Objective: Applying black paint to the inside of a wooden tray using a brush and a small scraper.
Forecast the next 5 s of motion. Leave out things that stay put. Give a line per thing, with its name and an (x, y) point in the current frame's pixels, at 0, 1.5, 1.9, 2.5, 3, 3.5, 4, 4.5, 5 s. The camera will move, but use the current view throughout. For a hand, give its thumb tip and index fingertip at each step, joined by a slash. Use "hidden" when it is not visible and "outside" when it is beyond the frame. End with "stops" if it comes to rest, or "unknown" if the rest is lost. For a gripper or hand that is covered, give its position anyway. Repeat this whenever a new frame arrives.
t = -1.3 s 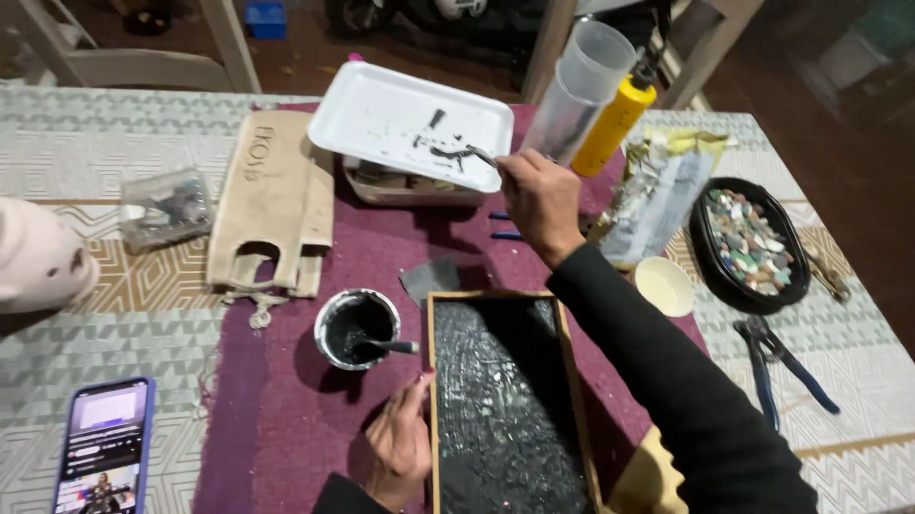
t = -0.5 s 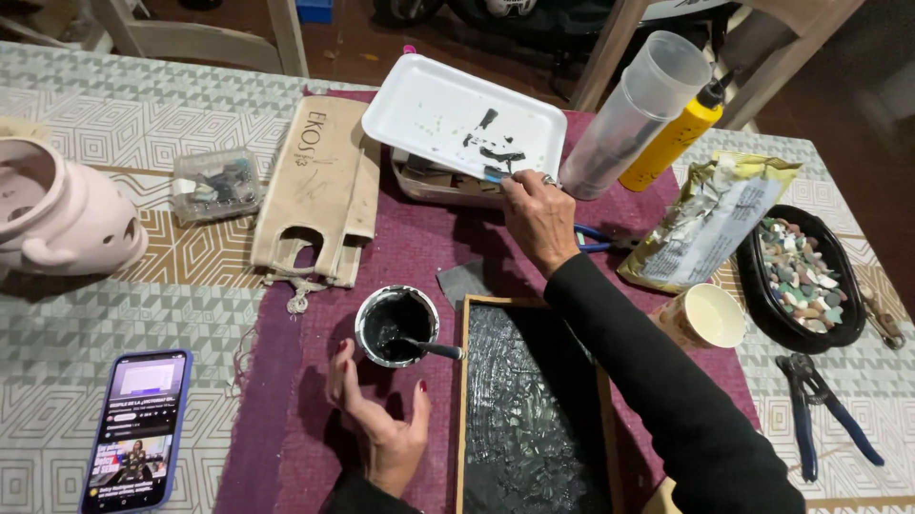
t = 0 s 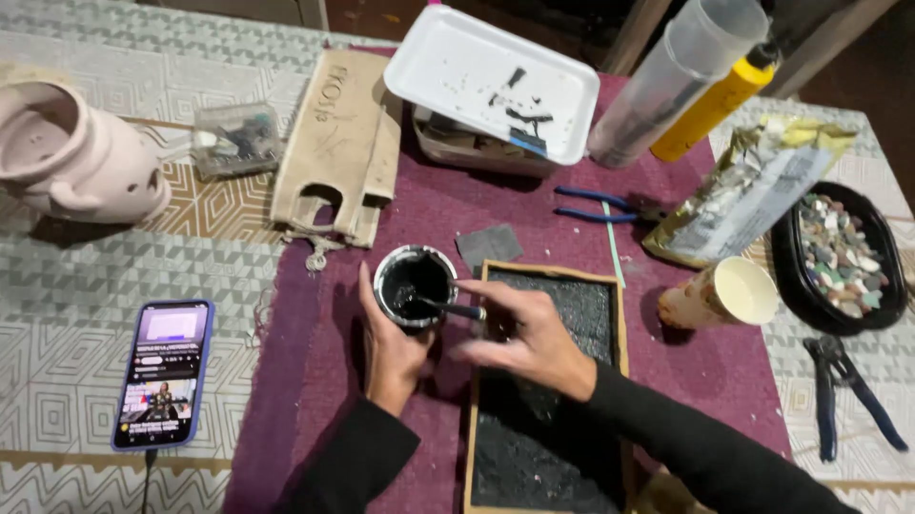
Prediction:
plastic tub of black paint: (415, 288) (410, 315) (404, 282) (411, 294) (419, 308) (415, 299) (454, 304) stops
dark-handled spoon: (445, 306) (455, 311) (435, 233) (445, 252) (452, 264) (430, 242) (474, 246) stops
patterned paper cup: (722, 296) (722, 296) (722, 296) (725, 282) (720, 277) (638, 250) (538, 277) (501, 284) (494, 284)
left hand: (436, 335)/(360, 270) (433, 353)/(384, 309) (432, 311)/(382, 270) (447, 319)/(384, 288) (457, 321)/(381, 289) (451, 335)/(414, 297) (468, 337)/(414, 289) stops
right hand: (455, 348)/(452, 279) (578, 370)/(630, 306) (690, 317)/(794, 285) (673, 296)/(750, 276) (658, 304)/(748, 261) (578, 290)/(665, 221) (515, 320)/(553, 241) (494, 321)/(516, 246) (492, 324)/(506, 239)

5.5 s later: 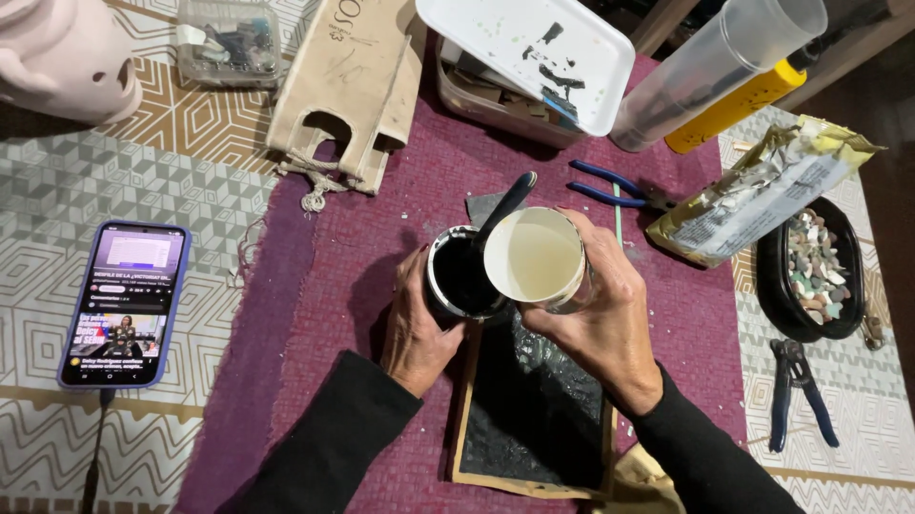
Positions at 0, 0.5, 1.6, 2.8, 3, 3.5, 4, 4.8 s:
plastic tub of black paint: (462, 274) (462, 275) (424, 262) (465, 297) (466, 303) stops
dark-handled spoon: (499, 214) (499, 213) (438, 205) (494, 324) (491, 315) (484, 340) (485, 323) (482, 346)
patterned paper cup: (536, 257) (534, 258) (738, 298) (758, 298) stops
left hand: (463, 313)/(429, 248) (464, 314)/(431, 251) (454, 297)/(403, 244) (461, 305)/(438, 262) (456, 304)/(443, 267) (453, 302)/(442, 270) (456, 309)/(441, 266) (469, 311)/(451, 268)
right hand: (520, 298)/(553, 210) (522, 298)/(549, 213) (704, 310)/(768, 296) (540, 367)/(514, 338) (529, 363)/(502, 331) (504, 378)/(497, 348) (515, 372)/(502, 337) (522, 396)/(503, 367)

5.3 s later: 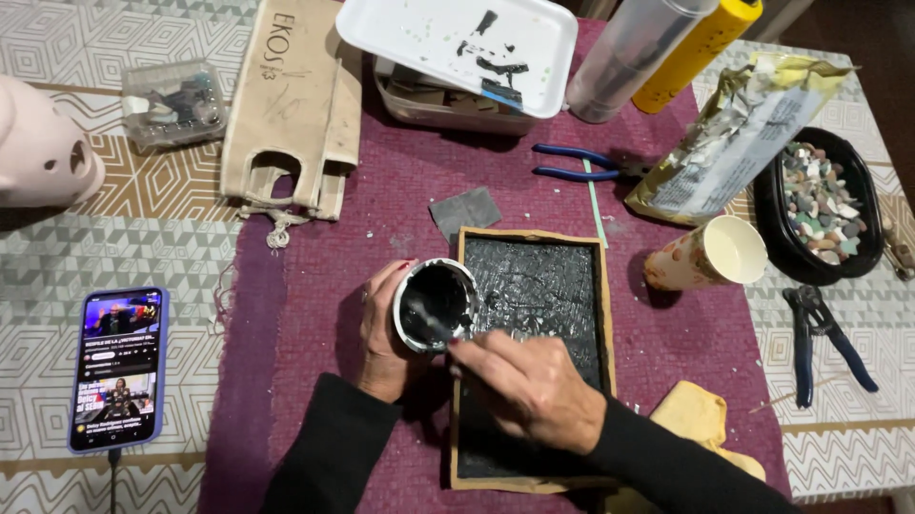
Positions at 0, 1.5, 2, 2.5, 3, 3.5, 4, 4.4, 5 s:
dark-handled spoon: (440, 330) (436, 346) (442, 320) (448, 308) (459, 318) (446, 339) (456, 321) (449, 325) (456, 348)
left hand: (430, 304)/(410, 270) (454, 324)/(412, 270) (434, 309)/(413, 275) (440, 311)/(411, 274) (451, 319)/(413, 277) (427, 304)/(409, 277) (447, 323)/(415, 284) (439, 316)/(413, 285) (453, 336)/(417, 282)
right hand: (476, 368)/(455, 339) (470, 394)/(441, 355) (468, 360)/(451, 337) (475, 363)/(459, 323) (496, 382)/(474, 346) (477, 392)/(456, 367) (497, 371)/(473, 338) (490, 382)/(465, 347) (511, 391)/(474, 363)

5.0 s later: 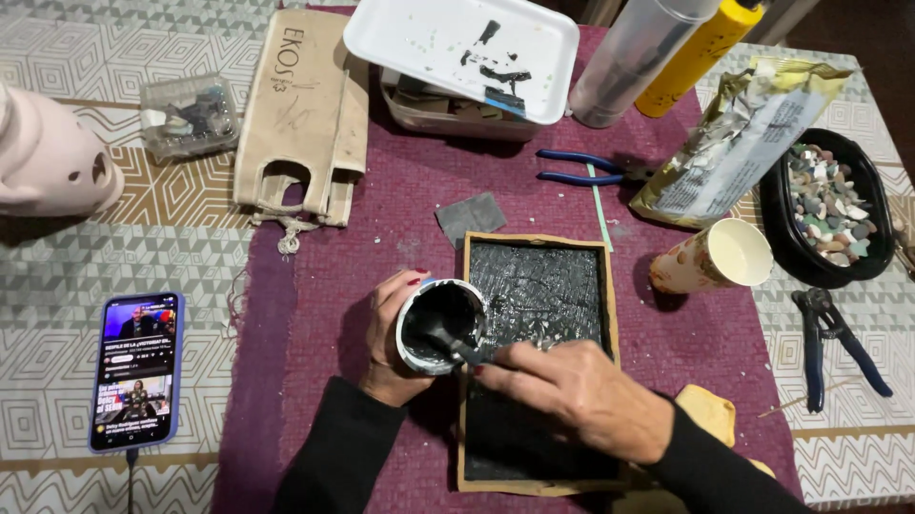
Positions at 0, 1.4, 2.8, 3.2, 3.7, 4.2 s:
dark-handled spoon: (462, 350) (461, 336) (458, 383) (458, 374) (460, 329) (467, 353)
left hand: (460, 340)/(424, 287) (452, 319)/(424, 288) (448, 313)/(416, 294) (444, 316)/(409, 295) (444, 321)/(411, 300) (445, 326)/(412, 296)
right hand: (516, 392)/(480, 364) (504, 396)/(479, 357) (473, 420)/(472, 388) (466, 408)/(466, 377) (482, 389)/(475, 347) (482, 386)/(477, 360)

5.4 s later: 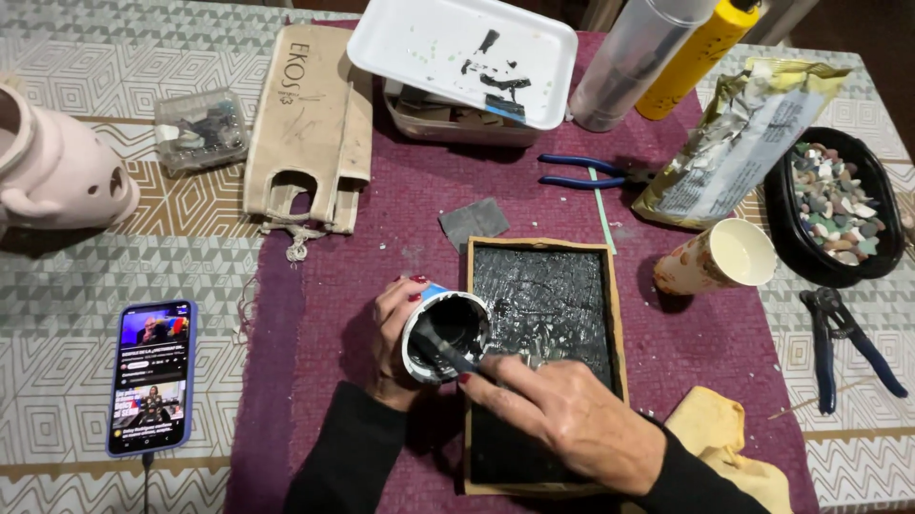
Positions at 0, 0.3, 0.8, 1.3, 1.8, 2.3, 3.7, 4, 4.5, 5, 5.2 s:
plastic tub of black paint: (443, 334) (442, 329) (444, 328) (441, 327) (438, 322) (445, 327) (436, 325) (435, 325) (436, 319) (428, 301) (419, 298)
dark-handled spoon: (455, 358) (473, 338) (464, 357) (452, 381) (468, 349) (473, 357) (484, 346) (479, 361) (493, 340) (508, 329) (522, 332)
left hand: (443, 323)/(421, 306) (464, 333)/(422, 300) (451, 322)/(424, 305) (432, 313)/(420, 302) (447, 319)/(413, 298) (448, 318)/(425, 307) (453, 322)/(412, 310) (446, 321)/(411, 308) (462, 310)/(417, 301) (436, 304)/(398, 284) (430, 301)/(389, 279)
right hand: (503, 410)/(463, 373) (524, 389)/(488, 353) (479, 410)/(477, 378) (454, 422)/(463, 399) (474, 399)/(475, 365) (484, 392)/(481, 365) (489, 377)/(486, 348) (477, 385)/(474, 354) (530, 351)/(517, 333) (564, 343)/(552, 332) (581, 340)/(568, 334)

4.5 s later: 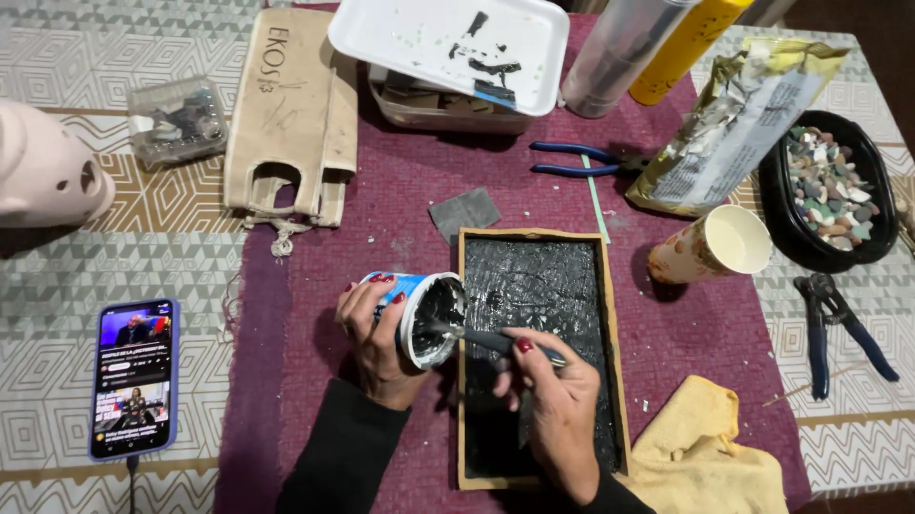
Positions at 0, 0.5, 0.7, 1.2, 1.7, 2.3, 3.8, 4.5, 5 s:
plastic tub of black paint: (425, 318) (416, 300) (407, 297) (380, 296) stops
dark-handled spoon: (483, 338) (499, 327) (513, 330) (570, 298) (554, 295) (557, 295) (556, 314) (560, 290) (571, 291)
left hand: (451, 309)/(405, 302) (425, 302)/(384, 283) (419, 300)/(375, 279) (421, 303)/(343, 279) (416, 301)/(343, 278) (417, 302)/(344, 279) (422, 305)/(353, 275) stops
right hand: (522, 350)/(508, 330) (556, 340)/(544, 329) (573, 337)/(560, 330) (620, 315)/(610, 302) (589, 318)/(581, 302) (594, 307)/(585, 296) (595, 325)/(584, 318) (588, 308)/(581, 296) (598, 313)/(591, 298)

